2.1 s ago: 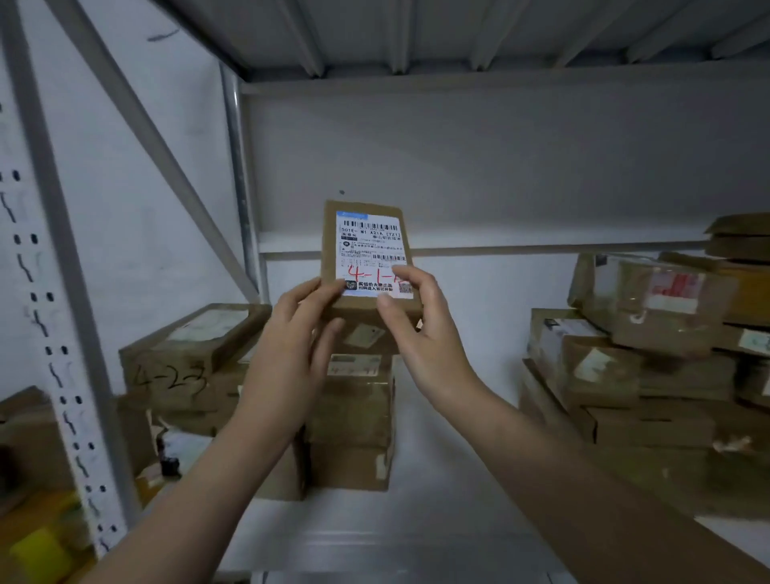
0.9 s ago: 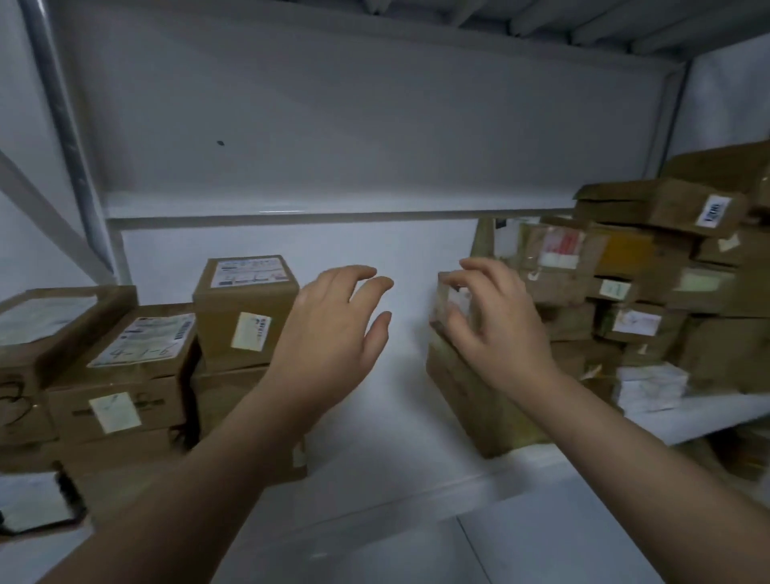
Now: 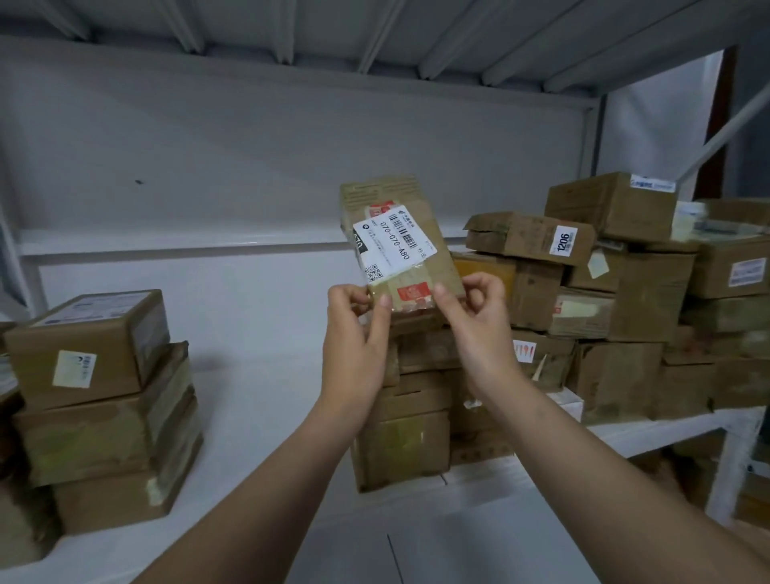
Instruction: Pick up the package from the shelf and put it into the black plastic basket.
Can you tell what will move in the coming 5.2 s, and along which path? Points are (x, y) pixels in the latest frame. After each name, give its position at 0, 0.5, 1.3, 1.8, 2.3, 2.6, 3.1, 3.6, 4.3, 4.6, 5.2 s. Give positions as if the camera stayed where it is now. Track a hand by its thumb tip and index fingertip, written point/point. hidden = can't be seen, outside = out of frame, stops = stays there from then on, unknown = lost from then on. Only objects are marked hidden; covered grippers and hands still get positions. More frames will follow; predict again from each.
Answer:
taped cardboard box with red sticker: (398, 249) (391, 244) (347, 280) (306, 335) (246, 416) (219, 449) (205, 448) (212, 471) stops
long cardboard box with black-and-white label and torn sticker: (390, 361) (390, 361) (390, 361) (390, 361) (390, 361) (390, 361) (390, 361) (390, 361) (358, 325) (330, 325) (318, 339)
left hand: (383, 294)/(373, 299) (386, 314)/(308, 239) (255, 277)/(230, 255) (203, 323)/(188, 301) (138, 473)/(135, 434) (117, 524)/(129, 475) (111, 527)/(124, 481) (265, 434)/(275, 395) (316, 352)/(326, 332) (273, 321)/(257, 310) (239, 338)/(241, 328)
right hand: (436, 284)/(455, 278) (427, 298)/(466, 250) (405, 287)/(445, 213) (346, 382)/(405, 259) (194, 489)/(271, 404) (183, 498)/(234, 438) (189, 480)/(232, 429) (331, 409)/(344, 381) (334, 359)/(374, 336) (333, 391)/(359, 348) (339, 376)/(380, 304)

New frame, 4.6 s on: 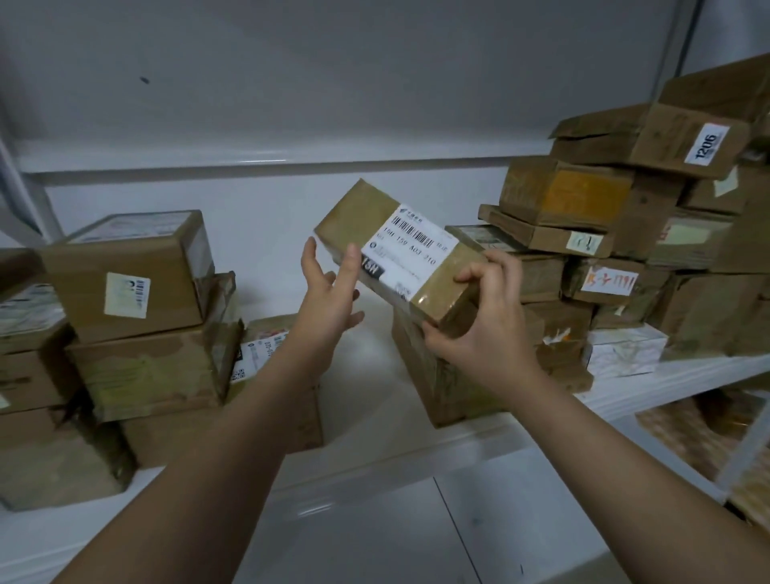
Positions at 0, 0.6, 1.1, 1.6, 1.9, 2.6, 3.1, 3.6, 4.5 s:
long cardboard box with black-and-white label and torn sticker: (399, 253) (392, 268) (403, 277) (381, 268) (340, 282) (258, 331) (249, 323) stops
cardboard box with red stripe and print: (650, 138) (650, 138) (650, 138) (650, 138) (650, 138) (650, 138) (650, 138) (650, 138) (690, 102)
left hand: (356, 243)/(321, 233) (320, 264)/(313, 252) (329, 294)/(312, 264) (285, 278)/(255, 232) (241, 287)/(207, 233) (169, 360)/(155, 312) (271, 371)/(275, 335) (519, 299)/(519, 253) (615, 150)/(583, 128)
right hand: (422, 325)/(458, 276) (443, 309)/(498, 220) (474, 280)/(489, 227) (452, 309)/(482, 217) (386, 336)/(430, 236) (226, 354)/(264, 307) (329, 346)/(336, 303) (593, 288)/(595, 256) (666, 171)/(696, 103)

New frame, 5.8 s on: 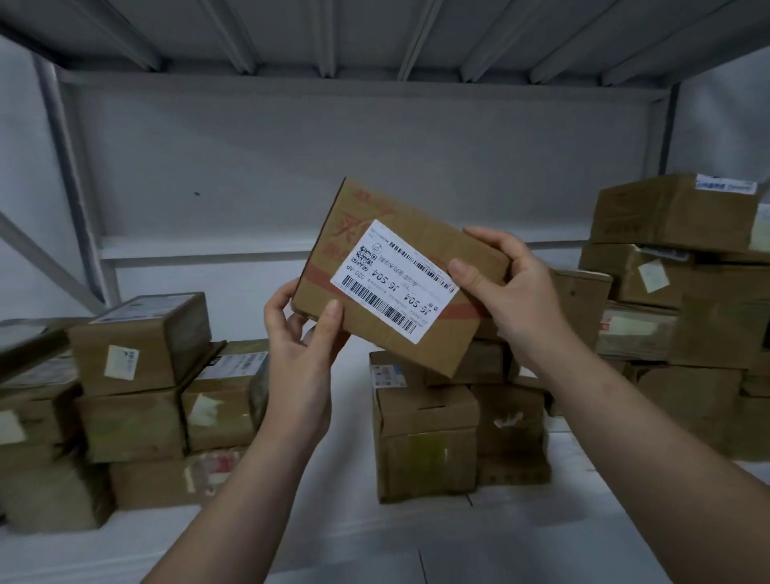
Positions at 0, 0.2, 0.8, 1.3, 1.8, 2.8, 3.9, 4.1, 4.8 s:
cardboard box with red stripe and print: (401, 276) (380, 275) (354, 284) (330, 294) (271, 306) (239, 344) stops
small box with orange tape and red handwriting: (509, 286) (509, 286) (509, 286) (509, 286) (509, 286) (509, 286) (509, 286) (509, 286) (497, 266)
left hand: (340, 306)/(309, 280) (315, 315)/(284, 293) (300, 292)/(254, 236) (261, 310)/(225, 262) (279, 416)/(255, 314) (154, 333)/(116, 307) (360, 361)/(358, 328) (451, 329)/(441, 293) (496, 297)/(482, 272)
right hand: (452, 264)/(466, 229) (423, 254)/(446, 223) (408, 264)/(414, 232) (387, 291)/(395, 266) (286, 322)/(335, 273) (231, 342)/(267, 322) (419, 358)/(416, 343) (512, 347)/(509, 332) (546, 282)/(541, 269)

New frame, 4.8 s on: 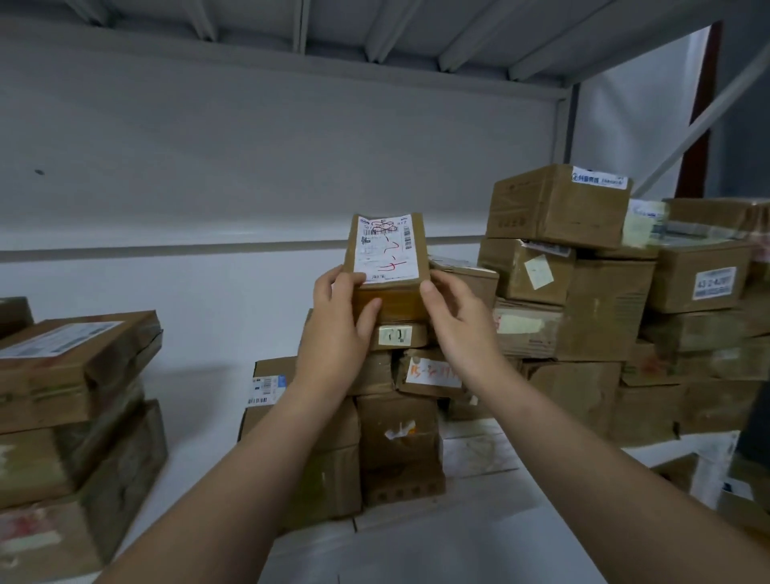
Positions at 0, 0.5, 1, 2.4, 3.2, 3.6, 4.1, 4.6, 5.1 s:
small box with orange tape and red handwriting: (386, 263) (371, 257) (357, 269) (173, 500) (165, 477) stops
flat Happy New Year cardboard box: (397, 335) (397, 335) (397, 335) (397, 335) (397, 335) (397, 335) (386, 319) (334, 320) (234, 323)
left hand: (374, 298)/(361, 270) (345, 311)/(330, 306) (325, 326)/(298, 290) outside/(115, 532) (137, 519)/(156, 489) (297, 415)/(302, 381) (372, 345)/(368, 321) (295, 401)/(284, 352) (129, 356)/(81, 297)
right hand: (423, 281)/(424, 266) (411, 297)/(424, 283) (379, 323)/(418, 259) (179, 562)/(180, 518) (215, 483)/(211, 467) (373, 414)/(368, 391) (410, 364)/(411, 334) (348, 360)/(392, 299) (331, 328)/(370, 288)

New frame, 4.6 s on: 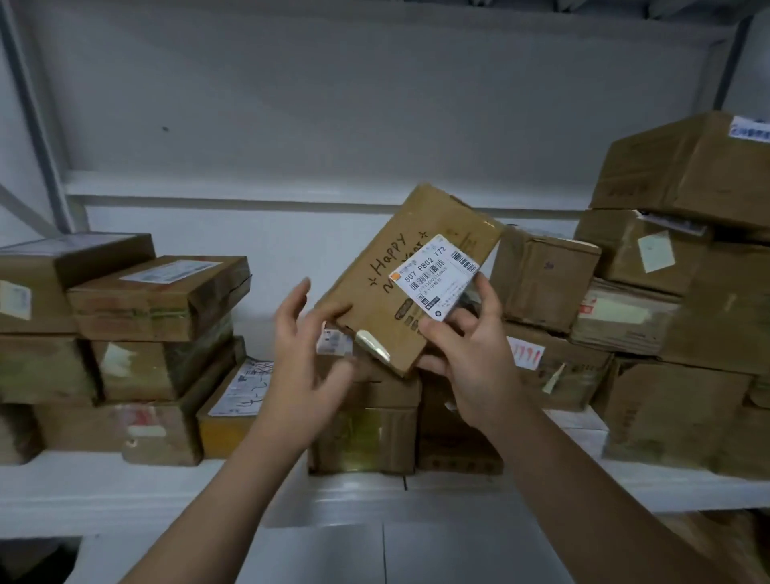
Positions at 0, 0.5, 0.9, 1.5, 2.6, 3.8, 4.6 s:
flat Happy New Year cardboard box: (407, 279) (317, 270) (282, 258) (242, 252) (15, 207) outside outside
left hand: (361, 352)/(355, 303) (221, 288)/(187, 230) (199, 342)/(173, 260) (115, 272)/(77, 204) outside outside (310, 328)/(322, 295)
right hand: (416, 322)/(471, 265) (404, 286)/(449, 249) (355, 292)/(375, 269) (329, 234)/(329, 214) (41, 169)/(79, 151) outside (364, 356)/(382, 320)

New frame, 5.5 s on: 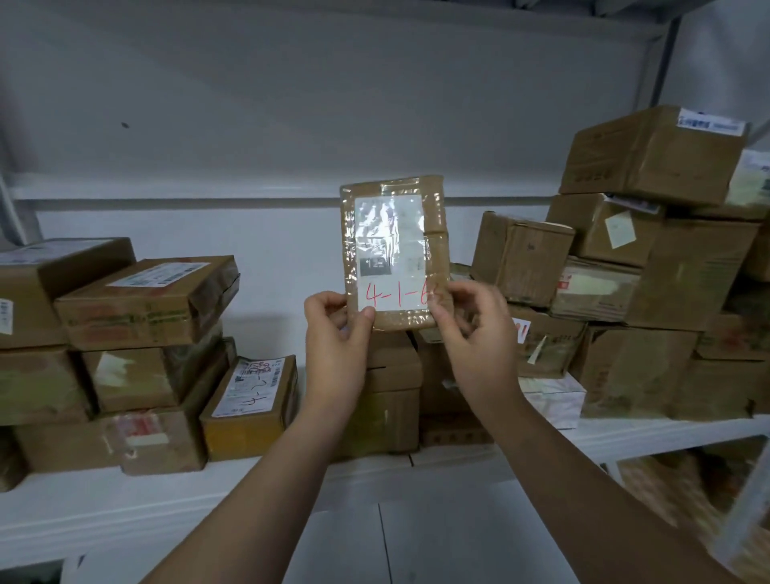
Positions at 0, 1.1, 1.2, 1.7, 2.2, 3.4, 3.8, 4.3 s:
glossy taped box marked 4-1-63: (395, 253) (237, 312) (192, 297) (124, 229) (108, 251) (115, 257) stops
flat cardboard mailer box with blue-and-white label: (391, 361) (391, 361) (391, 361) (391, 361) (391, 361) (370, 343) (372, 327) (394, 337)
left hand: (368, 306)/(348, 294) (144, 374)/(171, 340) (133, 377)/(135, 319) (40, 287)/(40, 237) (26, 278)/(31, 250) (347, 392)/(351, 347) (354, 429)/(349, 392) (334, 392)/(331, 327)
right hand: (435, 303)/(443, 282) (262, 396)/(309, 304) (210, 374)/(269, 280) (133, 210)/(190, 191) (139, 246)/(177, 235) (398, 389)/(399, 361) (403, 365)/(439, 345) (483, 342)/(510, 309)

